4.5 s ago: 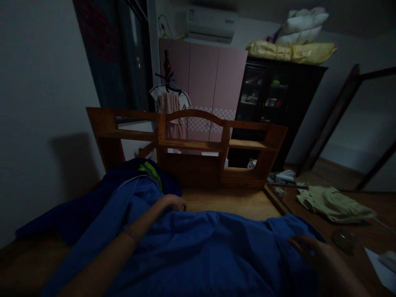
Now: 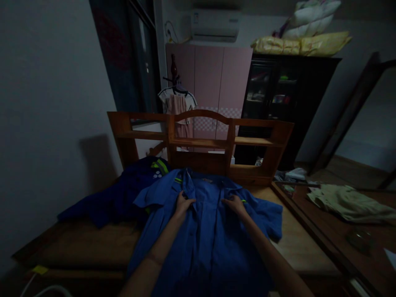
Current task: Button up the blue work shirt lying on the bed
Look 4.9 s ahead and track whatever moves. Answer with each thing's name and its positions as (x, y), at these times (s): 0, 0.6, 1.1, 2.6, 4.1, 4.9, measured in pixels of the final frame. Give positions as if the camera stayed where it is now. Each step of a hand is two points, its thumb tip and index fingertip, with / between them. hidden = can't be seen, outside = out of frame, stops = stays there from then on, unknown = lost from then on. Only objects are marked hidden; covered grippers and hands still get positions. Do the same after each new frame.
blue short-sleeved work shirt: (204, 233) (204, 228) (208, 217) (211, 224) (209, 227) (213, 225)
left hand: (199, 199)/(192, 186) (208, 190)/(209, 180) (205, 193)/(208, 180) (209, 193)/(211, 188) (206, 190)/(207, 190) (211, 191)/(210, 191)
right hand: (226, 195)/(226, 194) (213, 190)/(213, 183) (211, 193)/(217, 177) (217, 202)/(214, 190) (219, 200)/(217, 202) (221, 188)/(217, 185)

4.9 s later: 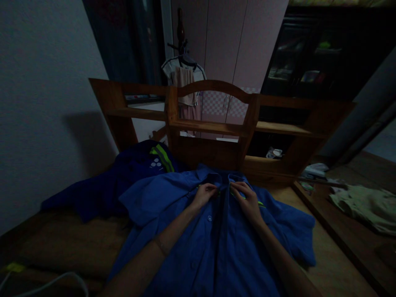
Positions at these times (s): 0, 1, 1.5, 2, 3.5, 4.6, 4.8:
right hand: (233, 189)/(228, 184) (225, 195)/(225, 194) (225, 195)/(223, 195) (224, 195)/(223, 196) (226, 194)/(224, 190) (231, 197)/(238, 177) (233, 197)/(243, 176)

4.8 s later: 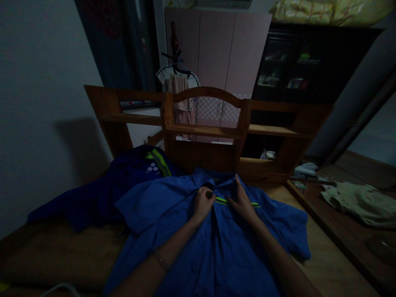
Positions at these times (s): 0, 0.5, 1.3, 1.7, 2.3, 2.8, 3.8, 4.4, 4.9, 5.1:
blue short-sleeved work shirt: (213, 235) (213, 241) (215, 250) (213, 243) (211, 239) (210, 234) (214, 229) (214, 232) stops
left hand: (214, 195)/(214, 194) (214, 196)/(214, 195) (208, 250)/(208, 234) (209, 226)/(210, 224) (208, 221)/(210, 221) (214, 212)/(216, 212) (213, 206)/(216, 205) (215, 208)/(218, 207) (218, 203)/(215, 205) (216, 205)/(213, 204)
right hand: (229, 197)/(238, 176) (233, 196)/(234, 180) (222, 193)/(223, 173) (226, 229)/(220, 223) (220, 237)/(216, 228) (224, 215)/(218, 215) (222, 208)/(217, 207) (222, 208)/(220, 207) (220, 210)/(217, 208) (220, 211)/(217, 208)

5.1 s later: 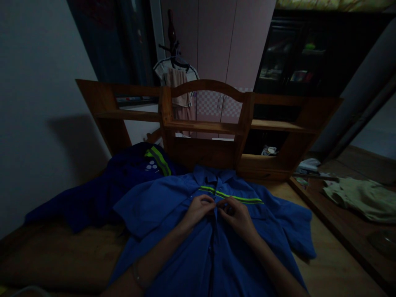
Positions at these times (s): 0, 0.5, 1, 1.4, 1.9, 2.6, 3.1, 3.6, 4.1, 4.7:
left hand: (218, 204)/(214, 202) (218, 205)/(214, 201) (219, 206)/(214, 201) (218, 207)/(214, 202) (220, 213)/(219, 204) (220, 211)/(220, 204) (221, 212)/(221, 204) (221, 213)/(221, 207) (221, 214)/(222, 205) (222, 217)/(223, 206)
right hand: (222, 210)/(219, 207) (222, 209)/(221, 207) (221, 210)/(220, 209) (221, 208)/(220, 209) (223, 211)/(221, 216) (223, 210)/(224, 216) stops

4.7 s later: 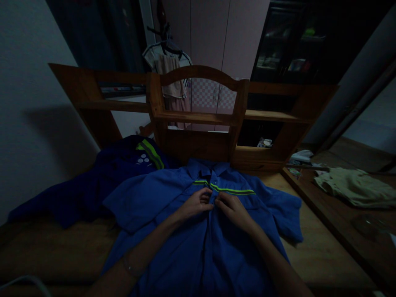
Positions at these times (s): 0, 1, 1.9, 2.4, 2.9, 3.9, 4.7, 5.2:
blue short-sleeved work shirt: (207, 229) (206, 230) (206, 231) (207, 230) (210, 227) (211, 208) (215, 198) (220, 199)
left hand: (214, 208)/(216, 197) (215, 209)/(215, 200) (216, 202)/(213, 205) (215, 198)/(213, 197) (166, 184)/(164, 177) (180, 159)/(181, 145) (215, 200)/(222, 196) (218, 190)/(223, 182)
right hand: (217, 201)/(218, 207) (218, 200)/(218, 206) (221, 205)/(219, 206) (225, 198)/(221, 198) (270, 207)/(278, 200) (242, 177)/(254, 167) (226, 201)/(223, 204) (226, 194)/(226, 193)

